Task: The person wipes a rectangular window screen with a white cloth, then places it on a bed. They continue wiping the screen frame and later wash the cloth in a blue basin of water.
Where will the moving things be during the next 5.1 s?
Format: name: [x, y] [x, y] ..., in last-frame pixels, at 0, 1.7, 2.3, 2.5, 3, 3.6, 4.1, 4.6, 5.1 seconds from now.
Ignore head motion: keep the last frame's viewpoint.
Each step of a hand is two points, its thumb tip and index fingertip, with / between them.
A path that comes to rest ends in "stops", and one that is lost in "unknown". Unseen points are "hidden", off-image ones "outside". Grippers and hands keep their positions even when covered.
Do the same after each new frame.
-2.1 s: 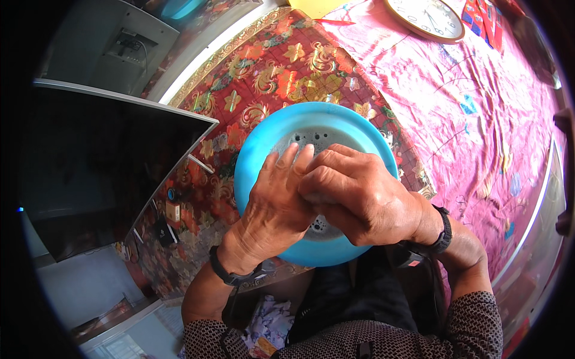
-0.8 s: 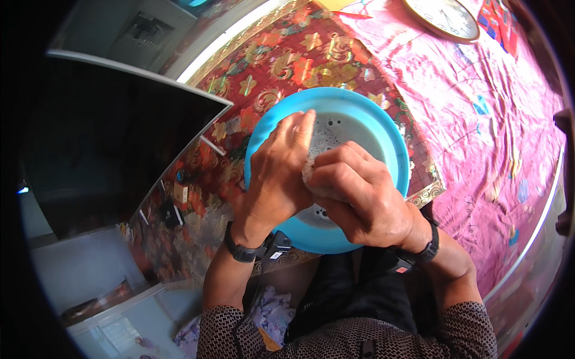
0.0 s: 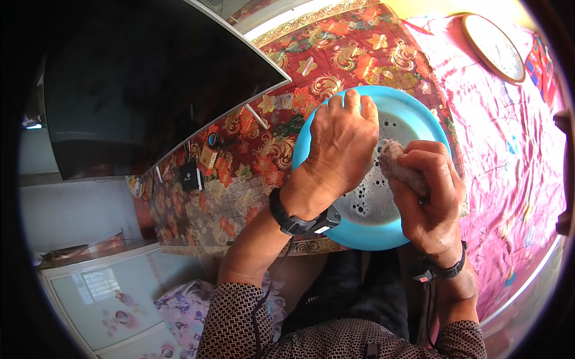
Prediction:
crumpled grayish-white cloth: [401, 168] [388, 101] [346, 140] [385, 109] [349, 173] [325, 160] [337, 180] [346, 196] [416, 123]
left hand: [364, 129]/[361, 104] [372, 115]/[372, 103] [353, 107]/[368, 107] [320, 106]/[382, 106] [285, 115]/[376, 102] [329, 118]/[388, 117] [281, 125]/[364, 108] [277, 142]/[358, 116] [285, 162]/[373, 132]
right hand: [401, 184]/[401, 161] [388, 139]/[394, 111] [361, 178]/[363, 144] [390, 128]/[392, 102] [364, 203]/[357, 180] [337, 222]/[329, 185] [394, 207]/[389, 186] [354, 219]/[355, 177] [419, 142]/[431, 112]

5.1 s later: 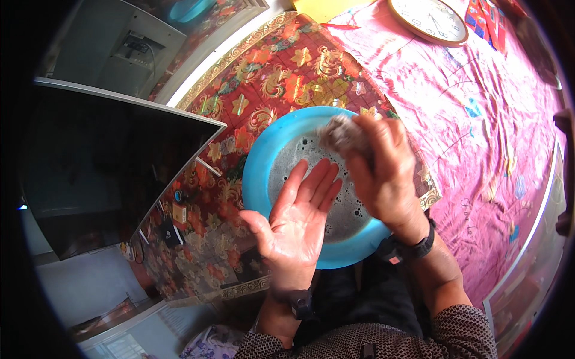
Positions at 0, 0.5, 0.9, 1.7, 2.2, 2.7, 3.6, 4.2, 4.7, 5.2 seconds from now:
crumpled grayish-white cloth: [345, 136] [322, 174] [339, 139] [311, 166] [300, 193] [353, 154] [331, 171] [295, 265] [293, 186] [359, 190]
left hand: [230, 214]/[305, 159] [218, 193]/[284, 153] [206, 204]/[277, 140] [207, 218]/[272, 143] [209, 217]/[275, 148] [208, 214]/[276, 146] [204, 207]/[276, 142] [210, 207]/[271, 149] [286, 201]/[292, 167] [349, 200]/[345, 171]
right hand: [355, 153]/[357, 120] [324, 189]/[322, 170] [347, 155]/[349, 123] [330, 184]/[325, 155] [321, 203]/[310, 176] [353, 173]/[361, 148] [350, 194]/[341, 168] [316, 276]/[301, 258] [322, 230]/[317, 167] [409, 182]/[323, 155]

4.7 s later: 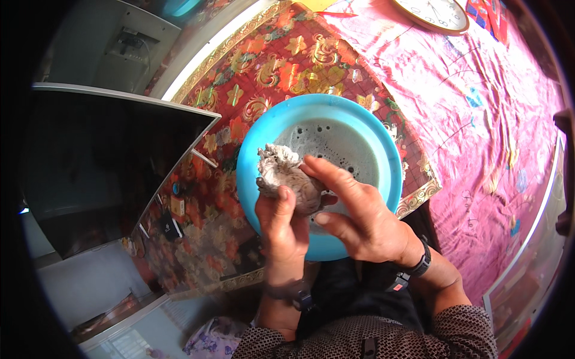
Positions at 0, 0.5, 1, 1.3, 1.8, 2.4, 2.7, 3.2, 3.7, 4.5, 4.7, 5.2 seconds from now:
crumpled grayish-white cloth: [287, 176] [354, 180] [381, 242] [329, 185] [319, 217] [341, 193] [320, 171] [317, 151] [363, 190] [344, 187] [390, 209] [442, 255]
left hand: [278, 191]/[285, 157] [344, 191]/[339, 160] [372, 245]/[380, 226] [336, 199]/[321, 170] [333, 229]/[315, 199] [336, 200]/[338, 175] [314, 183]/[313, 160] [315, 151]/[303, 127] [374, 202]/[366, 179] [322, 193]/[322, 160] [380, 229]/[372, 182] [422, 266]/[425, 241]
right hand: [316, 222]/[309, 156] [404, 172]/[316, 144] [366, 134]/[312, 143] [322, 177]/[305, 171] [310, 209]/[295, 164] [334, 233]/[317, 217] [330, 232]/[307, 211] [451, 93]/[365, 66] [438, 92]/[370, 71] [389, 245]/[372, 155] [375, 258]/[407, 190] [433, 273]/[450, 242]

